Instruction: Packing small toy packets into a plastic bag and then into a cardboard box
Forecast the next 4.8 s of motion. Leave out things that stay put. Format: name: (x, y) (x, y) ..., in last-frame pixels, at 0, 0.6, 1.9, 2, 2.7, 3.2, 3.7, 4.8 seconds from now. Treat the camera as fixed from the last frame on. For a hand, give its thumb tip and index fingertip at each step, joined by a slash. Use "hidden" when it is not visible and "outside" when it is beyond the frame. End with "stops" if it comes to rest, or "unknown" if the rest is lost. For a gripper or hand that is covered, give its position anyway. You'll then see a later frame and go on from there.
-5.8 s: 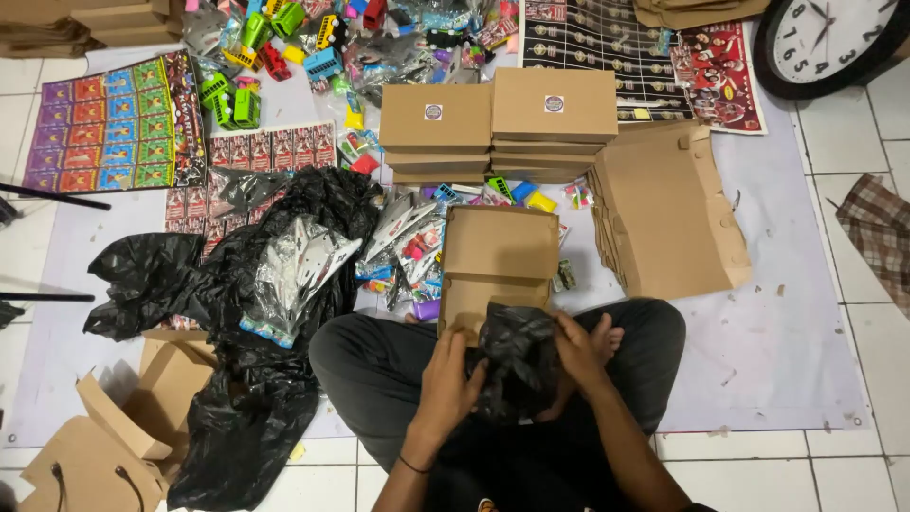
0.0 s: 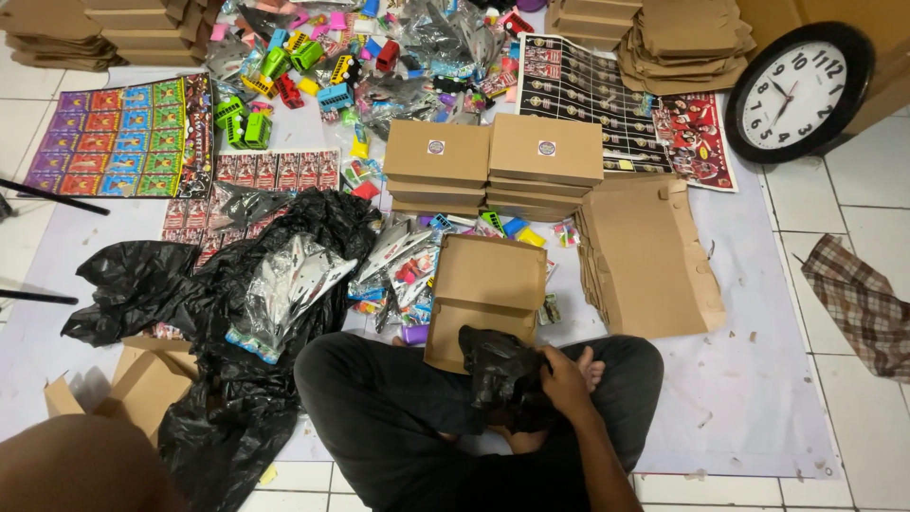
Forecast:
small black plastic bag: (503, 375) (505, 374) (482, 344) (478, 345) (474, 350) (481, 353) (492, 351) (458, 366)
green and white card pack: (550, 309) (550, 309) (550, 309) (550, 309) (550, 309) (550, 309) (550, 309) (563, 277)
right hand: (550, 365)/(534, 351) (553, 362)/(545, 342) (516, 353)/(511, 336) (514, 357)/(509, 341) (531, 378)/(509, 352) (543, 363)/(524, 333) (546, 349)/(536, 322) (555, 274)/(559, 279)

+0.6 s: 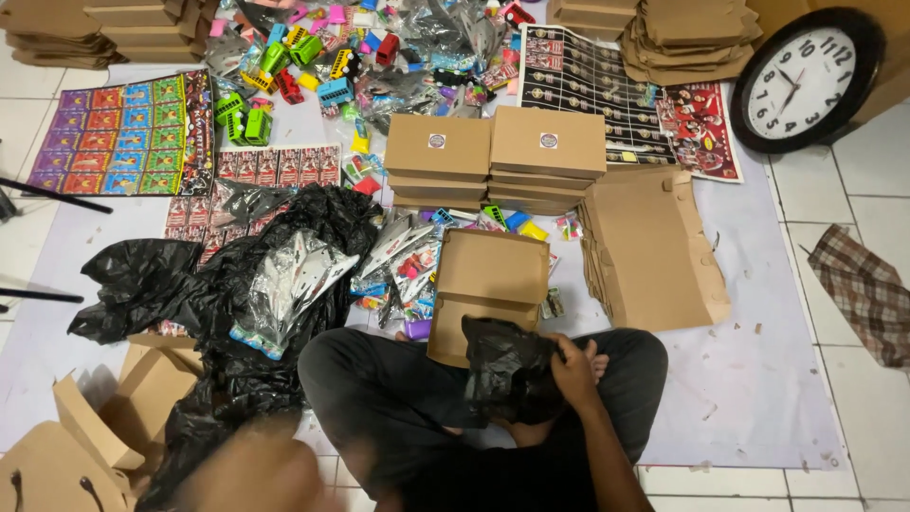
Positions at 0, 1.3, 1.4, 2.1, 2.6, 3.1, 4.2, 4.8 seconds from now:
small black plastic bag: (509, 370) (485, 340) (481, 341) (478, 346) (484, 349) (494, 347) (461, 362) (463, 363)
green and white card pack: (553, 303) (553, 303) (553, 303) (553, 303) (553, 303) (553, 303) (566, 272) (557, 262)
left hand: (430, 464)/(417, 408) (487, 371)/(466, 335) (483, 367)/(458, 329) (472, 358)/(443, 322) (433, 341)/(436, 340) (451, 359)/(443, 360) (431, 352)/(425, 366) (435, 361)/(428, 371)
right hand: (557, 357)/(548, 337) (519, 349)/(514, 332) (518, 352)/(512, 336) (535, 374)/(512, 347) (547, 358)/(527, 329) (549, 344)/(539, 318) (558, 269)/(563, 274) (549, 262)/(559, 260)

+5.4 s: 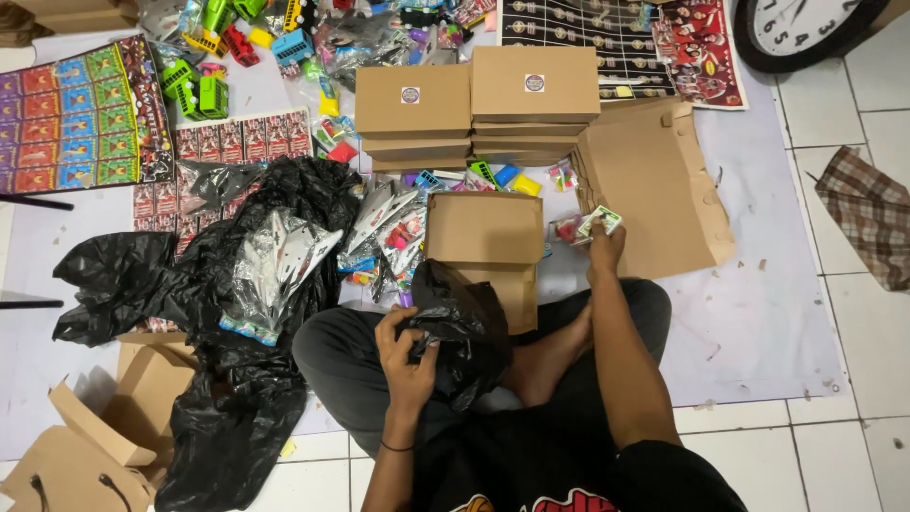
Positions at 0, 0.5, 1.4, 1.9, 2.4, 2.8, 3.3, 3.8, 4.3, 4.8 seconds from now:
small black plastic bag: (461, 333) (466, 333) (473, 297) (452, 294) (479, 248) (471, 238) (475, 243) (476, 242) (487, 248) (481, 255)
green and white card pack: (604, 222) (594, 235) (543, 266) (550, 266) (543, 278) (560, 273) (571, 265) (586, 246) (516, 288) (516, 296)
pink toy packet with red printed backing: (567, 230) (573, 243) (496, 309) (473, 301) (452, 278) (455, 286) (460, 291) (463, 291) (475, 294) (486, 288)
clear toy packet with reddish card: hidden hidden (522, 287) (513, 281) (502, 298) (522, 285) (556, 280) (553, 270) stops
left hand: (436, 333)/(428, 345) (449, 332)/(438, 338) (456, 300)/(459, 325) (461, 309)/(457, 345) (455, 300)/(462, 292) (457, 307)/(455, 292) (462, 314)/(458, 305) (460, 312)/(460, 311) (473, 319)/(473, 313) (454, 303)/(471, 305)
right hand: (597, 216)/(605, 221) (589, 234)/(598, 224) (544, 264)/(540, 246) (554, 257)/(541, 240) (549, 271)/(539, 256) (561, 267)/(563, 251) (567, 260)/(574, 253) (582, 237)/(585, 241) (519, 288)/(516, 275) (514, 316)/(522, 294)

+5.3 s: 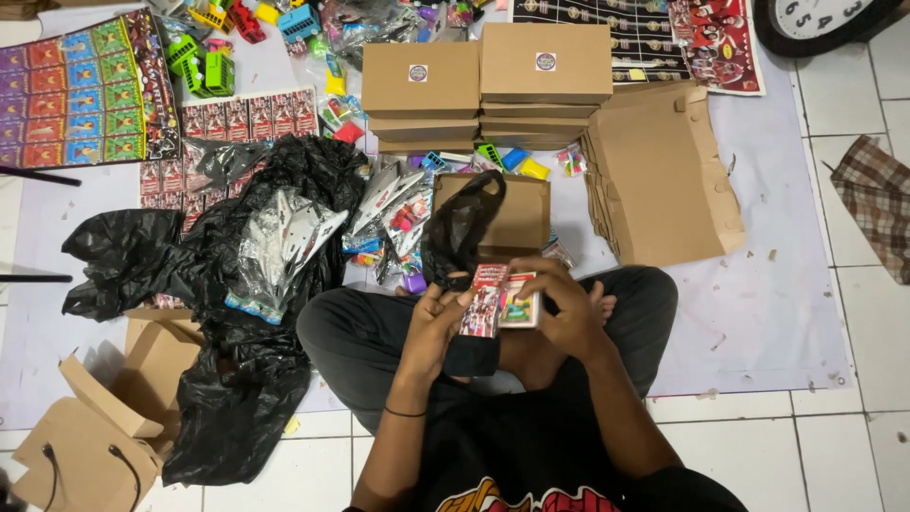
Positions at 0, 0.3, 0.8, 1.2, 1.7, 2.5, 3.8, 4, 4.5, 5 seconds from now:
small black plastic bag: (459, 228) (438, 227) (440, 226) (446, 229) (492, 244) (530, 296) (535, 324) (531, 325) (528, 327) (520, 322)
green and white card pack: (519, 300) (552, 271) (527, 291) (530, 292) (534, 286) hidden hidden hidden hidden hidden
pink toy packet with red printed backing: (483, 300) (478, 288) (484, 288) (506, 298) (514, 294) hidden hidden hidden hidden hidden
left hand: (467, 299)/(460, 272) (464, 294)/(448, 265) (474, 300)/(455, 271) (476, 305)/(471, 299) (488, 309)/(484, 323) (564, 444)/(561, 418) (505, 334)/(495, 294) (503, 330)/(489, 291) (497, 322)/(489, 293) (491, 323)/(477, 293)
right hand: (522, 300)/(520, 298) (539, 289)/(549, 273) (529, 291)/(531, 273) (530, 297)/(531, 271) (543, 278)/(544, 255) (560, 292)/(599, 282) (605, 355)/(625, 315) (607, 364)/(625, 321) (593, 345)/(602, 298) (577, 321)/(577, 275)

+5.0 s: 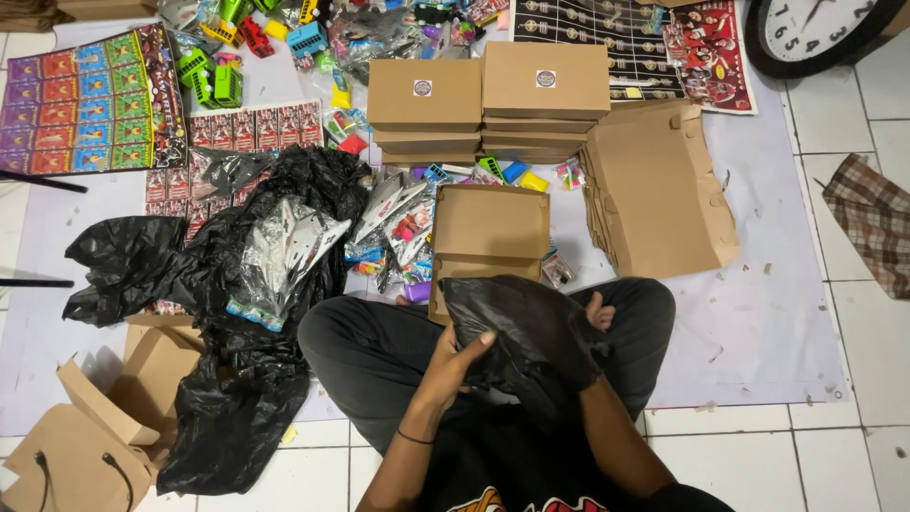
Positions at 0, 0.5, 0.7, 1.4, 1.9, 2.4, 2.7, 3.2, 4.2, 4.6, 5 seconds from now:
small black plastic bag: (519, 337) (479, 291) (473, 288) (476, 313) (494, 337) (497, 363) (498, 366) (498, 362) (500, 351) (495, 348) (491, 349)
left hand: (491, 337)/(477, 308) (457, 314)/(438, 294) (465, 313)/(445, 294) (488, 339)/(478, 313) (498, 352)/(437, 296) (504, 381)/(494, 329) (496, 364)/(495, 358) (486, 346)/(487, 340) (456, 343)/(475, 298) (481, 341)/(472, 303) (468, 339)/(456, 296)
right hand: (575, 337)/(575, 291) (588, 292)/(586, 276) (524, 329)/(521, 297) (489, 361)/(489, 310) (517, 359)/(509, 324) (525, 371)/(510, 336) (522, 363)/(509, 321) (514, 353)/(507, 316) (521, 324)/(513, 314) (523, 326)/(508, 308) (527, 340)/(518, 289)

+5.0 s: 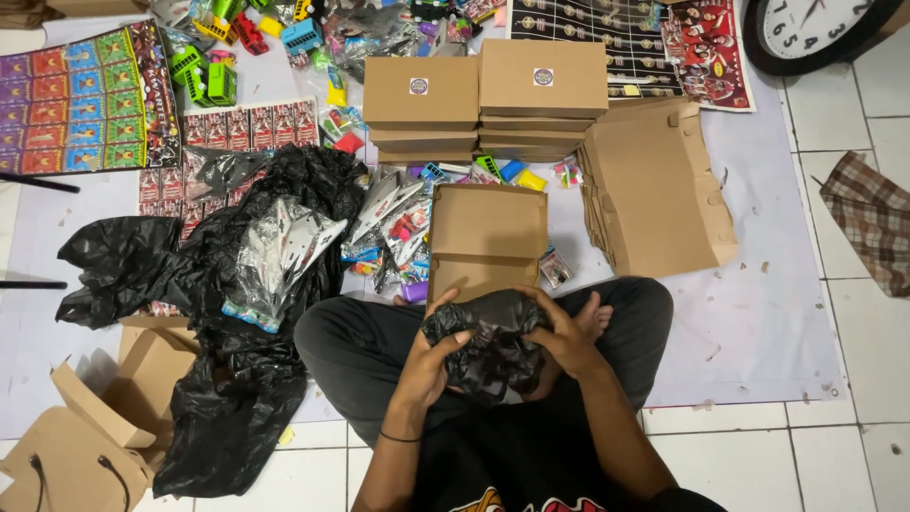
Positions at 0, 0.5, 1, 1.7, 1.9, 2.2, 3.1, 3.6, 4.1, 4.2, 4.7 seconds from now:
small black plastic bag: (489, 343) (486, 342) (492, 335) (490, 324) (486, 318) (484, 311) (490, 311) (492, 316) (512, 298) (514, 296) (507, 289)
left hand: (466, 333)/(454, 290) (472, 339)/(459, 292) (478, 334)/(475, 308) (466, 334)/(462, 294) (468, 333)/(452, 290) (473, 331)/(455, 290) (479, 342)/(475, 303) (483, 331)/(482, 310) (438, 292)/(415, 273) (439, 286)/(410, 269) (451, 294)/(437, 272)
right hand: (526, 334)/(516, 283) (505, 342)/(506, 291) (508, 339)/(507, 301) (523, 326)/(509, 323) (521, 332)/(503, 307) (528, 293)/(515, 280) (531, 295)/(569, 281) (508, 305)/(515, 274) (516, 295)/(539, 266) (519, 295)/(544, 266) (508, 284)/(539, 267)

